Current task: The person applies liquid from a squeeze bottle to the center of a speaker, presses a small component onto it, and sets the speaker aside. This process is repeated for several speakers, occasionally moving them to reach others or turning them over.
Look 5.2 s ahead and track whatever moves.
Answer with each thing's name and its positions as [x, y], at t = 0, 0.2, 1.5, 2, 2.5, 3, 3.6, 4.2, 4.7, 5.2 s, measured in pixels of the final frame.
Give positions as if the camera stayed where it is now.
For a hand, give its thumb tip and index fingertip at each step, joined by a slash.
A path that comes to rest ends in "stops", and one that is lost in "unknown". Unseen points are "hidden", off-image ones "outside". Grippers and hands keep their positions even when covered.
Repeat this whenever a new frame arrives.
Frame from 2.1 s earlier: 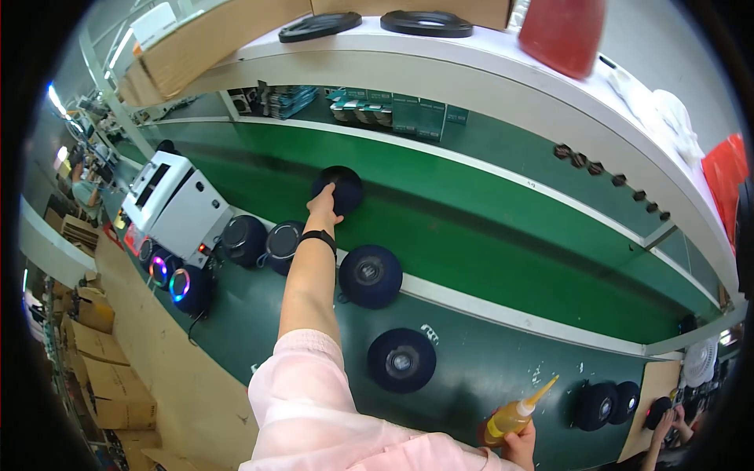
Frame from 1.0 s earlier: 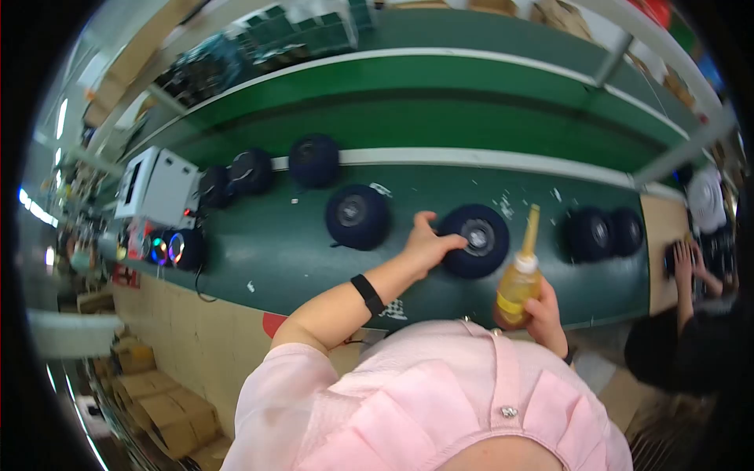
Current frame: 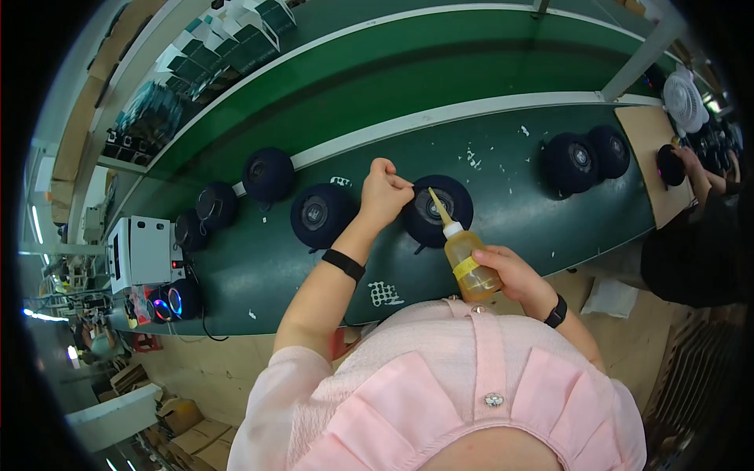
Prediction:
squeeze bottle of amber glue: [470, 261] [461, 262] [460, 265] [472, 271] [475, 274] [469, 264] [480, 270] [486, 261] [476, 262] [474, 260]
round navy fabric speaker: [438, 211] [437, 210] [445, 211] [455, 213] [453, 216] [474, 206] stops
left hand: [406, 189]/[393, 171] [408, 190]/[394, 173] [411, 201]/[395, 187] [447, 187]/[448, 173] [440, 181]/[441, 164] [445, 194]/[432, 178] [443, 194]/[430, 176] [461, 183]/[464, 166] [447, 184]/[443, 165] [446, 185]/[441, 165]
right hand: [475, 250]/[463, 259] [465, 248]/[453, 262] [473, 248]/[450, 262] [485, 253]/[461, 267] [487, 257]/[465, 268] [484, 249]/[458, 257] [497, 249]/[468, 263] [500, 246]/[476, 257] [490, 247]/[465, 257] [492, 245]/[463, 255]

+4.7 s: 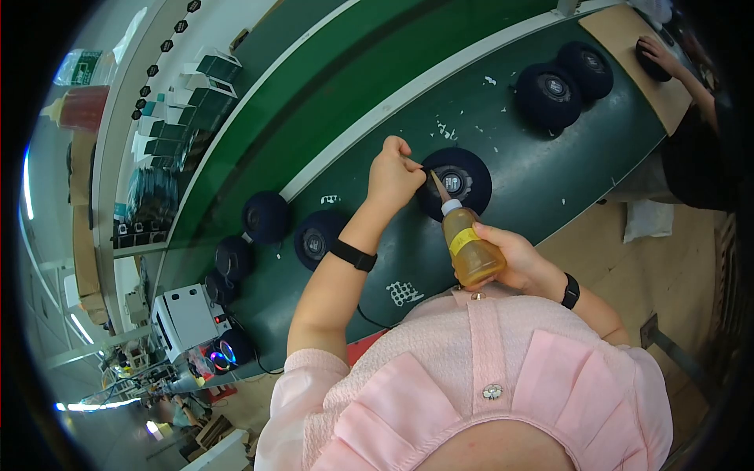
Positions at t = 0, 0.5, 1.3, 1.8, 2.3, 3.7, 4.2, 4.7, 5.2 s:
squeeze bottle of amber glue: [468, 244] [465, 242] [478, 237] [475, 233] [463, 234] [485, 237] [497, 216] [527, 193] [455, 230]
round navy fabric speaker: [454, 185] [455, 185] [447, 180] [449, 180] [458, 181] [463, 176] [478, 162] [539, 119] [538, 119]
left hand: [417, 171]/[406, 155] [416, 173]/[404, 155] [415, 185]/[399, 169] [425, 160]/[424, 143] [418, 168]/[403, 153] [430, 170]/[412, 161] [444, 184]/[425, 165] [504, 133]/[493, 122] [295, 248]/[283, 245]
right hand: [476, 224]/[457, 241] [478, 221]/[454, 240] [488, 217]/[465, 235] [487, 211]/[463, 230] [477, 213]/[451, 228] [494, 218]/[473, 235] [501, 222]/[495, 200] [531, 204]/[526, 178] [466, 228]/[445, 205]

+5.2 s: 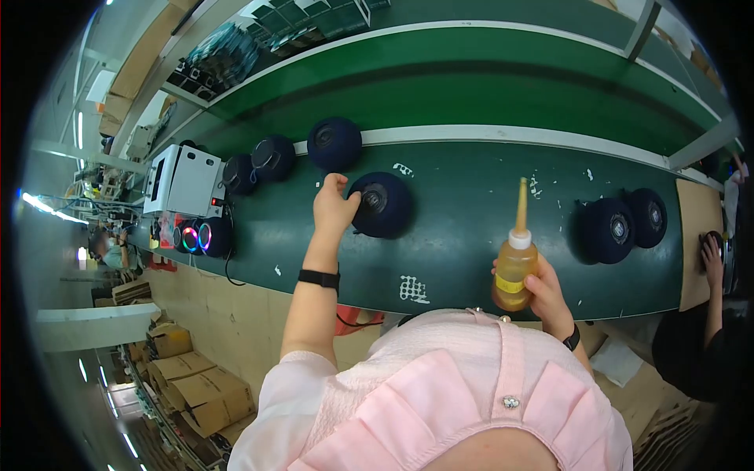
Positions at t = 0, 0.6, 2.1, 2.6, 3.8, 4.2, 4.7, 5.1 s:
squeeze bottle of amber glue: [514, 272] [528, 283] [583, 331] [501, 312] [524, 272] [492, 264] [477, 260] [478, 257]
round navy fabric speaker: [381, 205] [478, 208] stops
left hand: [355, 191]/[346, 181] [457, 198]/[447, 175] [469, 289]/[470, 284] [314, 273]/[307, 268] [454, 189]/[449, 173] stops
right hand: [528, 277]/[513, 247] [553, 288]/[513, 254] [605, 351]/[578, 305] [517, 325]/[491, 295] [552, 266]/[505, 261] [514, 249]/[478, 258] [493, 248]/[465, 254] [493, 246]/[467, 251]

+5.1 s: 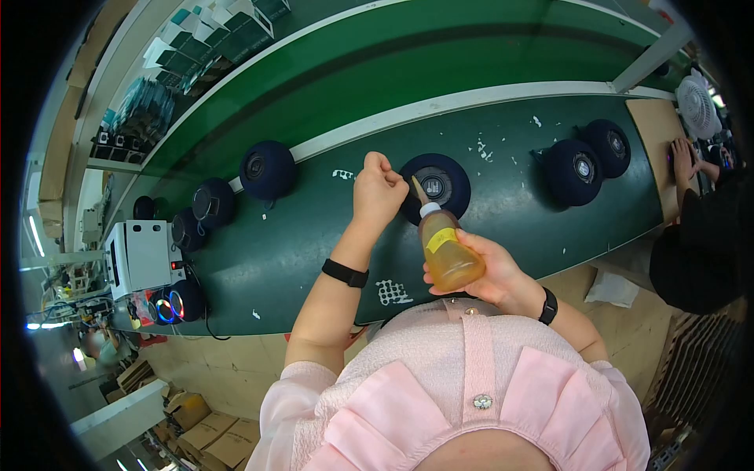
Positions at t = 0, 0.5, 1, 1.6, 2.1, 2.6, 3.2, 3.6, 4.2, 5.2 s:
squeeze bottle of amber glue: [447, 246] [457, 234] [462, 242] [461, 240] [458, 242] [458, 248] [466, 246] [467, 249] [478, 244] [473, 242]
round navy fabric speaker: [435, 190] [435, 192] [450, 187] [453, 189] [459, 189] [458, 189] [458, 189] [458, 190] [459, 191] [474, 192]
left hand: [395, 179]/[385, 170] [403, 188]/[390, 176] [428, 161]/[419, 143] [423, 170]/[417, 150] [426, 177]/[414, 158] [425, 177]/[410, 156] [425, 177]/[410, 156] [427, 178]/[416, 159] [456, 162]/[469, 151] [447, 172]/[438, 152]
right hand: [459, 230]/[433, 243] [474, 214]/[441, 227] [477, 220]/[445, 236] [478, 217]/[445, 233] [472, 228]/[445, 235] [473, 231]/[447, 238] [482, 230]/[451, 238] [484, 232]/[452, 240] [496, 230]/[464, 237] [492, 229]/[461, 230]

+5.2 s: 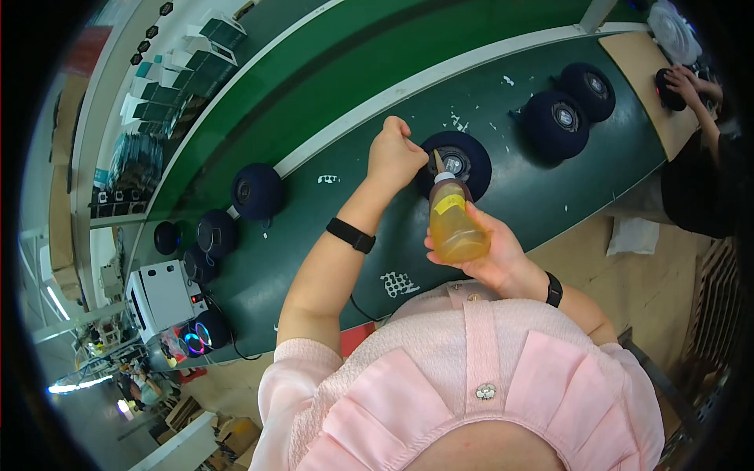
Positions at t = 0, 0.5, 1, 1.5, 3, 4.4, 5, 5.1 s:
squeeze bottle of amber glue: [455, 219] [458, 223] [466, 221] [474, 219] [459, 218] [477, 224] [555, 190] [562, 194]
left hand: [419, 154]/[405, 136] [418, 153]/[404, 135] [423, 165]/[406, 149] [456, 134]/[463, 122] [426, 152]/[411, 134] [419, 149]/[408, 133] [445, 192]/[419, 172] [451, 182]/[424, 166]

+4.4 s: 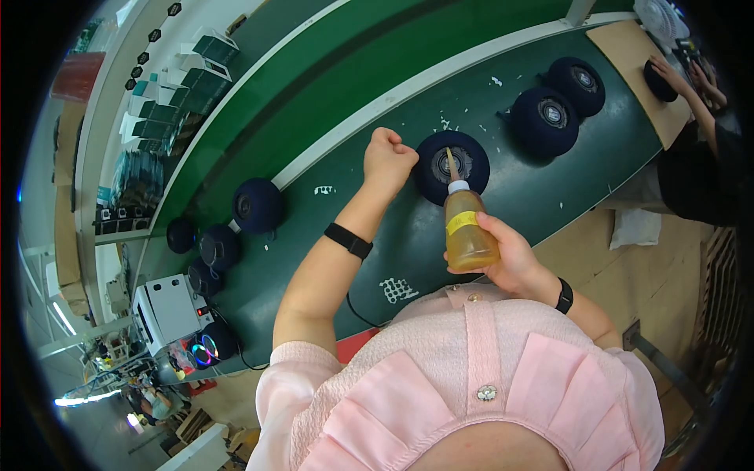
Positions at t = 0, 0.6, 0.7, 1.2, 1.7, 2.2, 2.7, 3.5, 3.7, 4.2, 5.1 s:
squeeze bottle of amber glue: [468, 227] [542, 188] [551, 192] [565, 200] [546, 204] [387, 228] [355, 269] [366, 295] [363, 290] [348, 282] [350, 288]
round navy fabric speaker: [451, 167] [451, 168] [455, 162] [489, 128] [505, 109] stops
round navy fabric speaker: [257, 205] [257, 205] [257, 205] [257, 205] [257, 205] [255, 207] [318, 231] [339, 235] [344, 231] stops
left hand: [410, 156]/[398, 141] [437, 197]/[411, 179] [442, 187]/[415, 173] [480, 146]/[451, 127] [423, 150]/[401, 133] [236, 206]/[221, 199] [296, 230]/[280, 216] [305, 223]/[294, 209] [310, 227]/[294, 216] stops
right hand: [480, 214]/[457, 223] [537, 209]/[554, 166] [550, 210]/[563, 168] [568, 213]/[575, 180] [556, 218]/[549, 178] [394, 242]/[386, 197] [355, 277]/[353, 242] [369, 291]/[365, 278] [363, 280]/[359, 282] [351, 270]/[342, 281] [353, 274]/[342, 285]

